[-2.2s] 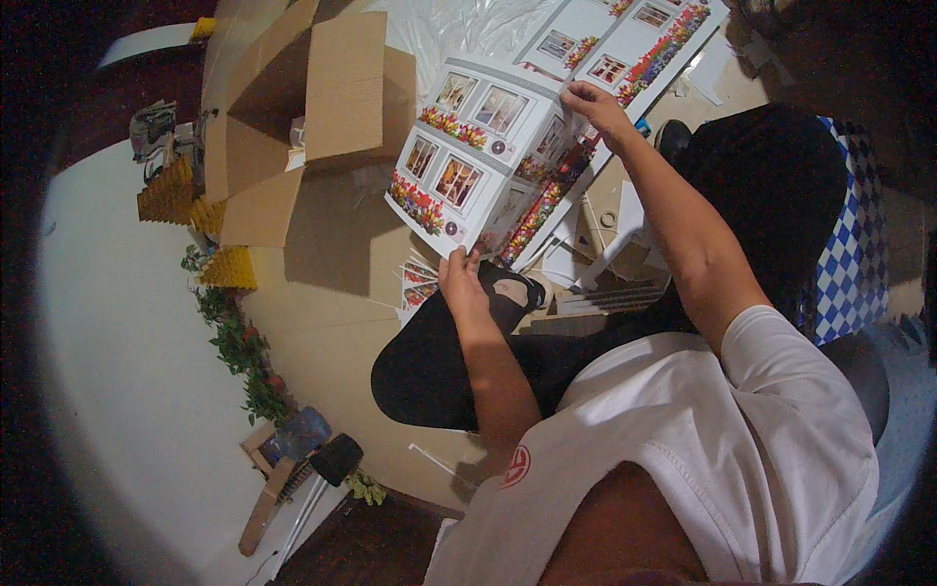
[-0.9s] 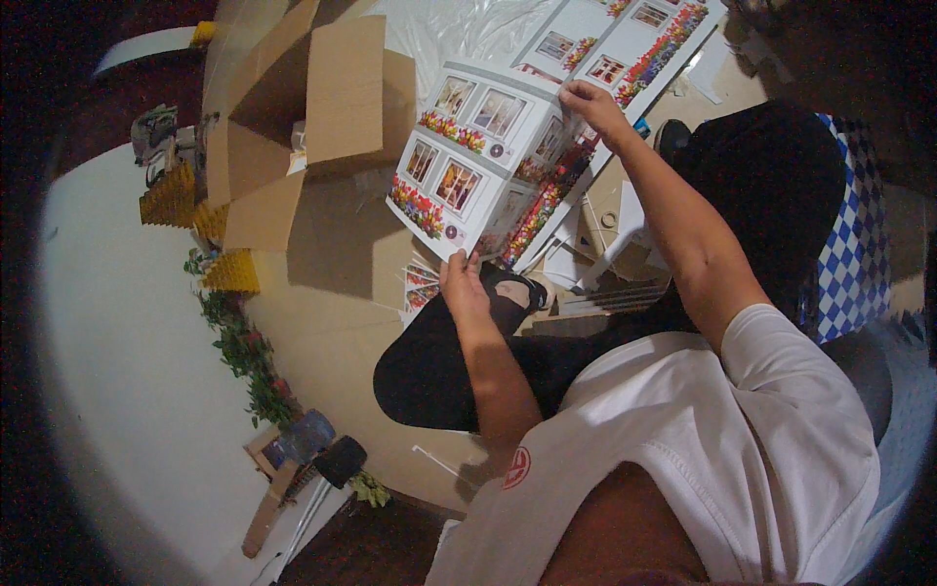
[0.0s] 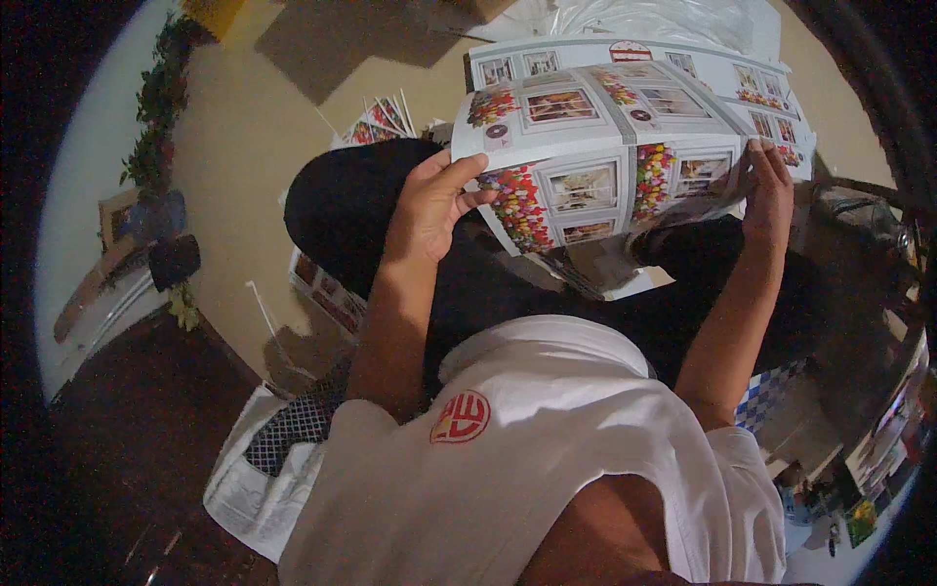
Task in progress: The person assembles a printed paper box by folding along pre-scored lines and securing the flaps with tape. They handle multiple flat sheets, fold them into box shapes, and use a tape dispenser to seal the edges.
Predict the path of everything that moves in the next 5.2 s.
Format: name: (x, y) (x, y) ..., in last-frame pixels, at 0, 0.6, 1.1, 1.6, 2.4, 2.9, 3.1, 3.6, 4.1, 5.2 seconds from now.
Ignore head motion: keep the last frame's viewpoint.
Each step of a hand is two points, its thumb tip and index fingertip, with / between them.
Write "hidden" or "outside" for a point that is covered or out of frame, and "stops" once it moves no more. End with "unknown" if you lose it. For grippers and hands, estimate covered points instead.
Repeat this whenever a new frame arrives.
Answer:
folded paper box printed with windows and flowers: (600, 154) (593, 140) (598, 133) (590, 132) (591, 127) (592, 129) (597, 129) (596, 128) (601, 125) (583, 120)
left hand: (479, 155)/(486, 147) (477, 156)/(463, 142) (478, 145)/(472, 134) (477, 154)/(472, 135) (476, 150)/(467, 129) (471, 152)/(460, 129) (469, 152)/(458, 129) (466, 154)/(455, 129) (467, 161)/(453, 131) (476, 160)/(465, 135)
right hand: (753, 143)/(745, 136) (742, 129)/(736, 130) (745, 122)/(737, 126) (742, 119)/(732, 122) (743, 117)/(735, 118) (738, 115)/(728, 120) (737, 114)/(727, 115) (734, 113)/(724, 117) (751, 121)/(737, 120) (752, 123)/(744, 127)

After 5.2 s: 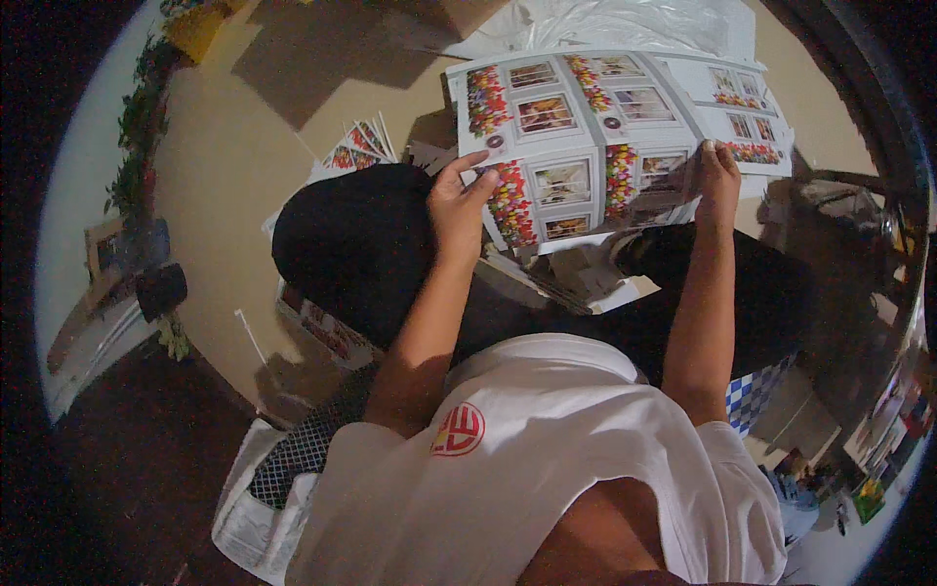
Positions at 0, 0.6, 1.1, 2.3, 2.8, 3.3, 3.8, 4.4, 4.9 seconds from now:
folded paper box printed with windows and flowers: (578, 146) (580, 143) (585, 146) (539, 147) (533, 153) stops
blue tape dispenser: hidden hidden hidden hidden (710, 218) (728, 225) (726, 255) stops
left hand: (495, 175)/(485, 156) (497, 166)/(480, 146) (493, 169)/(476, 149) (450, 180)/(444, 169) (446, 189)/(442, 179) (441, 187)/(436, 182) stops
right hand: (708, 141)/(701, 146) (708, 142)/(702, 146) (711, 148)/(708, 144) (652, 209)/(669, 207) (676, 230)/(696, 226) (705, 245)/(720, 237) (697, 270)/(699, 270) (703, 273)/(697, 274) (697, 275)/(693, 275)

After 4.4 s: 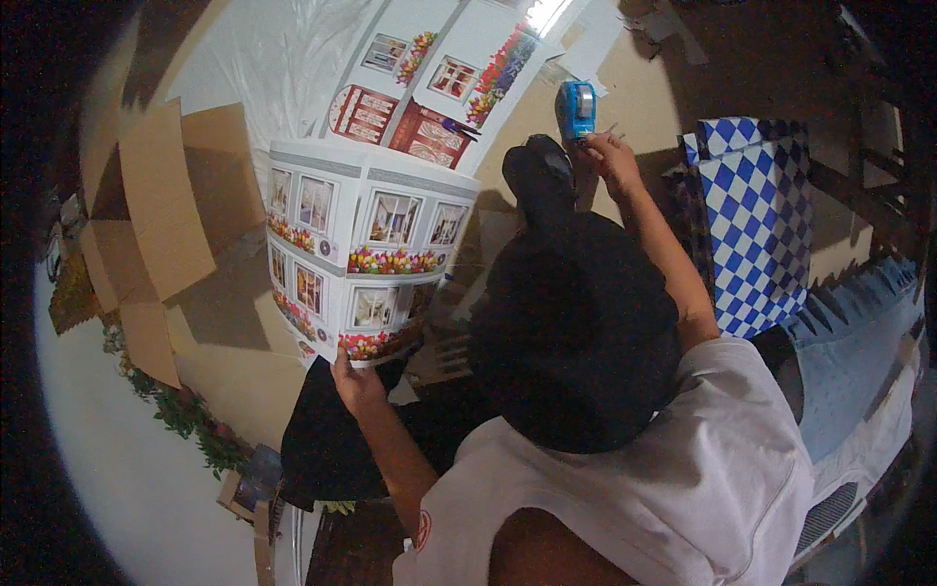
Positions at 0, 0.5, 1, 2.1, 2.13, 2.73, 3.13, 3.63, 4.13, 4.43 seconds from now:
folded paper box printed with windows and flowers: (363, 252) (362, 249) (362, 244) (336, 286) (335, 288) (340, 270) (341, 292) (373, 292) (367, 281) (373, 270)
left hand: (343, 350)/(341, 343) (343, 349)/(342, 340) (350, 347)/(343, 334) (346, 339)/(334, 334) (345, 339)/(334, 335) (341, 346)/(330, 340) (325, 363)/(315, 357) (332, 346)/(324, 339) (335, 351)/(326, 343) (343, 341)/(336, 335)
right hand: (591, 137)/(590, 139) (588, 145)/(586, 147) (596, 136)/(589, 147) (302, 233)/(314, 216) (303, 254)/(314, 236) (358, 130)/(356, 107) (377, 148)/(377, 123) (397, 134)/(402, 111) (428, 134)/(432, 112) (434, 137)/(443, 118)

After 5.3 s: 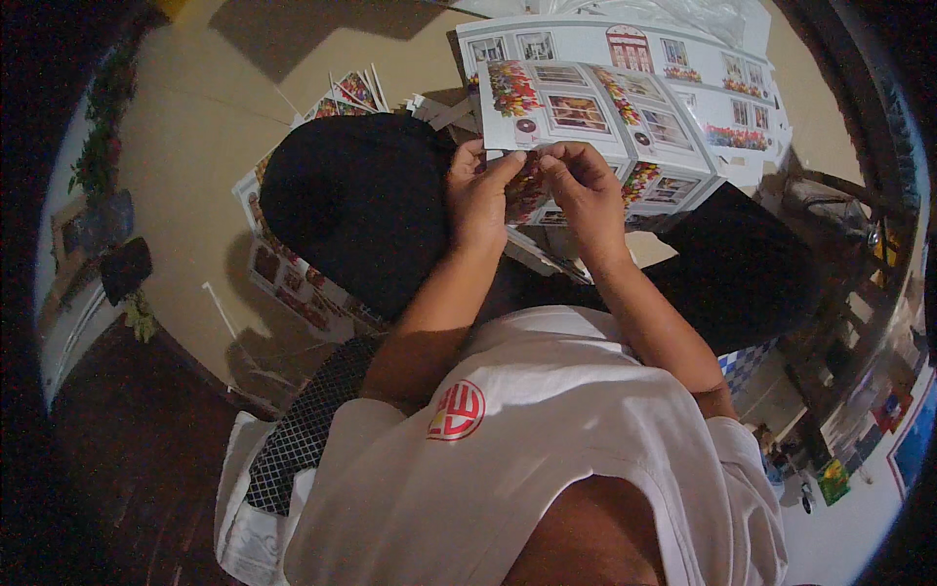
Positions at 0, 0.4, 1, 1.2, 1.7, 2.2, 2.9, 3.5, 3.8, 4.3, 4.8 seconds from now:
left hand: (520, 155)/(500, 142) (518, 157)/(502, 142) (521, 158)/(504, 140) (521, 158)/(504, 141) (518, 152)/(502, 140) (517, 152)/(503, 143) (514, 151)/(498, 142) (511, 150)/(500, 141) (507, 150)/(493, 141) (492, 147)/(477, 135) (479, 159)/(468, 142)
right hand: (550, 161)/(550, 155) (539, 158)/(552, 133) (539, 148)/(550, 134) (540, 148)/(551, 137) (537, 147)/(549, 137) (535, 146)/(556, 124) (539, 166)/(582, 122) (550, 189)/(535, 148) (610, 159)/(622, 119) (728, 168)/(721, 161) (728, 147)/(717, 149)

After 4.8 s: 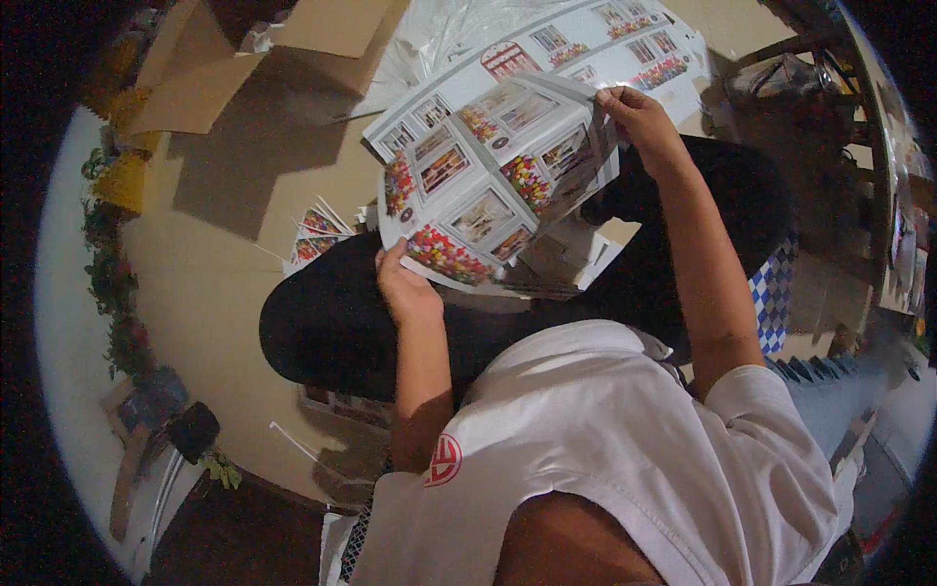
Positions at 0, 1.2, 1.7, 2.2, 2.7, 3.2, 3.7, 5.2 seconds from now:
folded paper box printed with windows and flowers: (495, 176) (486, 137) (480, 117) (490, 102) (479, 100) (472, 100) stops
left hand: (402, 244)/(393, 234) (393, 137)/(388, 133) (372, 167)/(366, 163) (441, 183)/(439, 186) (444, 180)/(445, 178) (453, 184)/(455, 180) (455, 184)/(451, 180) (442, 185)/(444, 182)
right hand: (598, 95)/(596, 104) (507, 62)/(517, 28) (606, 59)/(597, 63) (595, 83)/(600, 83) (579, 79)/(605, 70) (520, 125)/(543, 103) (472, 167)/(505, 131) (600, 57)/(594, 52)

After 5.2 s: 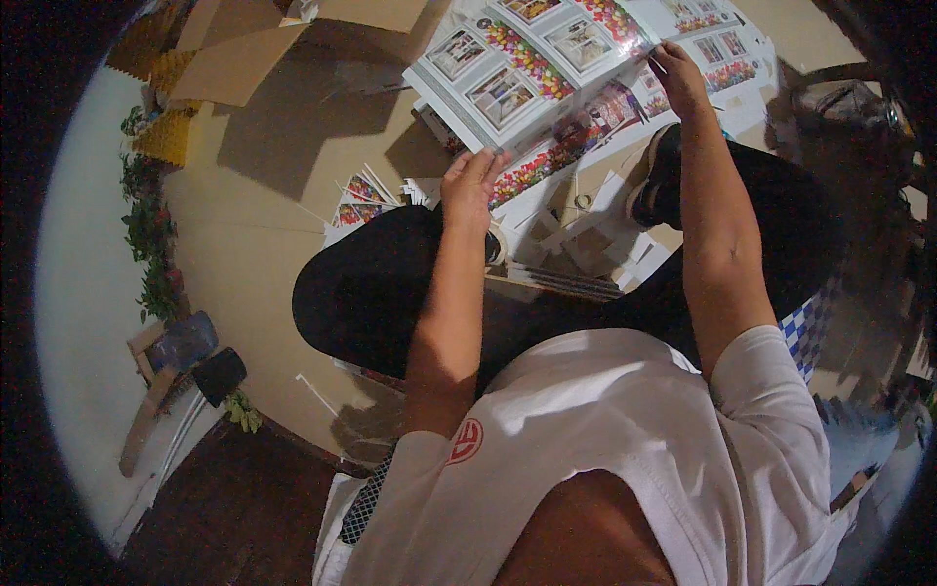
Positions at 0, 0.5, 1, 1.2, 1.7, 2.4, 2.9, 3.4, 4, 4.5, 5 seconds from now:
folded paper box printed with windows and flowers: (527, 66) (525, 67) (525, 70) (525, 66) (525, 65) (526, 61) (527, 58) (531, 58) (531, 58) (521, 72) (507, 75)
left hand: (486, 152)/(489, 149) (490, 151)/(493, 147) (492, 152)/(492, 148) (493, 151)/(492, 147) (492, 149)/(493, 148) (491, 149)/(489, 144) (496, 144)/(495, 133) (495, 146)/(490, 133) (494, 141)/(492, 134) (470, 156)/(468, 147) (460, 166)/(456, 158)
right hand: (658, 46)/(652, 42) (656, 41)/(652, 38) (612, 45)/(646, 49) (569, 69)/(601, 67) (570, 75)/(587, 68) (576, 71)/(587, 74) (571, 76)/(584, 75) (568, 84)/(589, 83) (860, 157)/(862, 127) (716, 185)/(720, 177) (713, 164)/(713, 166)

